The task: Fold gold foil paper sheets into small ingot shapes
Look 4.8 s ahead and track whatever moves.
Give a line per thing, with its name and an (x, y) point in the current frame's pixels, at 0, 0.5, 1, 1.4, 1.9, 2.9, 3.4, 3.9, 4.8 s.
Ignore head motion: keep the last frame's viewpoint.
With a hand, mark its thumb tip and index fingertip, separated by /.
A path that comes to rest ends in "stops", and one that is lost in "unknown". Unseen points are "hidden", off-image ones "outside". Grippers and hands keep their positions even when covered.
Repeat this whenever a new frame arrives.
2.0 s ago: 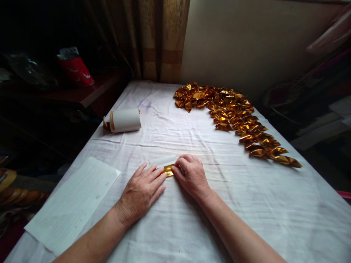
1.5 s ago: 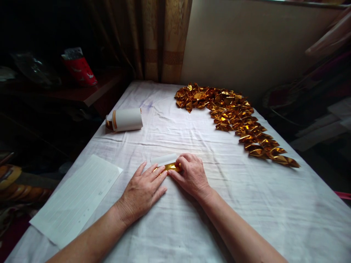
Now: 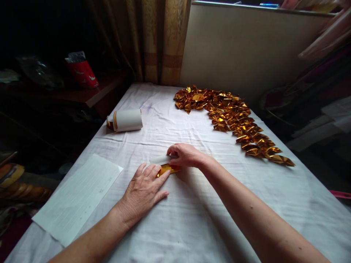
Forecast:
gold foil paper sheet: (166, 167) (164, 168) (165, 169) (167, 166) (172, 162) (177, 162) (174, 161) (175, 161) (173, 156)
left hand: (168, 190)/(169, 172) (172, 193)/(169, 174) (168, 194)/(166, 177) (168, 193)/(167, 175) (174, 178)/(171, 165) (171, 176)/(175, 170) (173, 178)/(177, 169) (170, 165)/(173, 157) (175, 167)/(176, 166)
right hand: (171, 163)/(168, 158) (172, 162)/(171, 163) (175, 168)/(171, 167) (179, 163)/(172, 159) (186, 173)/(175, 161) (186, 163)/(182, 163) (182, 168)/(172, 164) (176, 177)/(174, 165) (181, 169)/(178, 168)

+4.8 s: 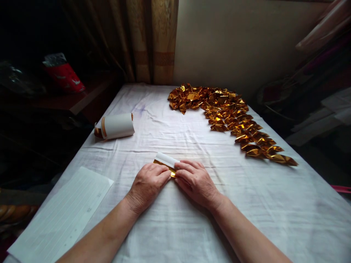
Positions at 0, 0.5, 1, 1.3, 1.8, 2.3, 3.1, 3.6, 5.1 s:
left hand: (170, 177)/(171, 174) (169, 178)/(172, 175) (169, 181)/(172, 176) (169, 184)/(176, 176) (169, 183)/(175, 174) (169, 182)/(174, 172) (169, 182)/(175, 173) (169, 183)/(175, 173) (162, 181)/(167, 175)
right hand: (177, 178)/(174, 176) (179, 174)/(177, 175) (177, 171)/(177, 173) (177, 169)/(177, 171) (179, 171)/(179, 173) (178, 171)/(178, 172) (175, 166)/(178, 169) (176, 166)/(177, 168) (173, 176)/(170, 169)

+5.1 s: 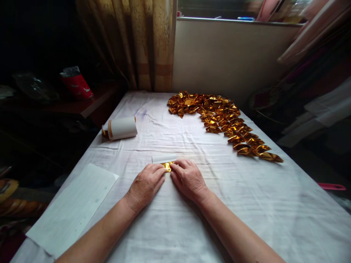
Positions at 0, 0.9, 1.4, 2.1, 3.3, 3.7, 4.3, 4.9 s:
gold foil paper sheet: (166, 162) (165, 157) (165, 154) (166, 153) (166, 153) (165, 154) (165, 153) (165, 158)
left hand: (163, 176)/(167, 170) (159, 164)/(157, 167) (165, 164)/(158, 165) (163, 165)/(162, 165) (162, 161)/(159, 162) (161, 161)/(160, 161) (166, 164)/(165, 160) (160, 161)/(159, 164)
right hand: (172, 171)/(169, 166) (170, 164)/(169, 155) (167, 163)/(166, 160) (169, 161)/(168, 162) (169, 159)/(170, 161) (170, 158)/(169, 159) (171, 160)/(166, 154) (171, 158)/(165, 153)

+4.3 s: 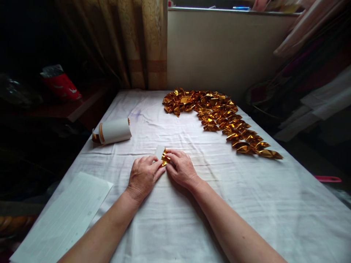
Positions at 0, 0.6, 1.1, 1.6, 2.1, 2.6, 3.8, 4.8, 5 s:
gold foil paper sheet: (162, 156) (163, 161) (160, 171) (160, 167) (159, 167) (156, 169) (163, 168) stops
left hand: (163, 168)/(163, 164) (157, 166)/(156, 168) (154, 176)/(154, 175) (153, 172)/(152, 172) (151, 172)/(151, 165) (150, 173)/(152, 168) (160, 189)/(158, 171) (157, 182)/(158, 174) (155, 174)/(154, 175)
right hand: (168, 163)/(164, 157) (168, 161)/(162, 156) (166, 166)/(164, 165) (165, 165)/(167, 164) (165, 165)/(167, 165) (161, 173)/(155, 162) (168, 183)/(170, 166) (170, 184)/(170, 167) (171, 184)/(172, 168)

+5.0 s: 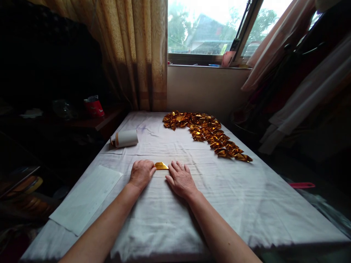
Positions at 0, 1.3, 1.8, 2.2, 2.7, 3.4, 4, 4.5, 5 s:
gold foil paper sheet: (161, 166) (161, 167) (161, 164) (160, 162) (162, 160) (161, 159) (161, 157) (162, 160) (161, 161)
left hand: (155, 168)/(153, 170) (154, 169)/(155, 166) (153, 164)/(156, 162) (154, 161)/(157, 160) (159, 164)/(160, 157) (159, 164)/(156, 162) (161, 165)/(163, 164) (158, 165)/(159, 166) (158, 168)/(159, 167)
right hand: (166, 175)/(168, 165) (167, 170)/(166, 168) (167, 165)/(165, 163) (166, 162)/(164, 164) (169, 160)/(167, 162) (168, 163)/(165, 159) (168, 164)/(165, 165) (163, 169)/(162, 171) (164, 167)/(163, 168)

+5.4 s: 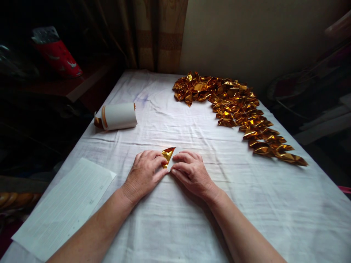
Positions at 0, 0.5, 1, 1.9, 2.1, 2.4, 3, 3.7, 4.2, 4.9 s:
left hand: (167, 169)/(167, 165) (166, 167)/(167, 165) (167, 169)/(166, 165) (162, 167)/(166, 165) (159, 163)/(164, 161) (159, 163)/(161, 165) (169, 175)/(172, 167) (170, 175)/(176, 164) (170, 175)/(176, 166) (168, 177)/(175, 168)
right hand: (172, 169)/(172, 170) (171, 164)/(173, 167) (170, 165)/(172, 166) (189, 158)/(183, 152) (189, 161)/(181, 154) (185, 160)/(179, 158) (181, 162)/(176, 161) (179, 160)/(175, 159) stops

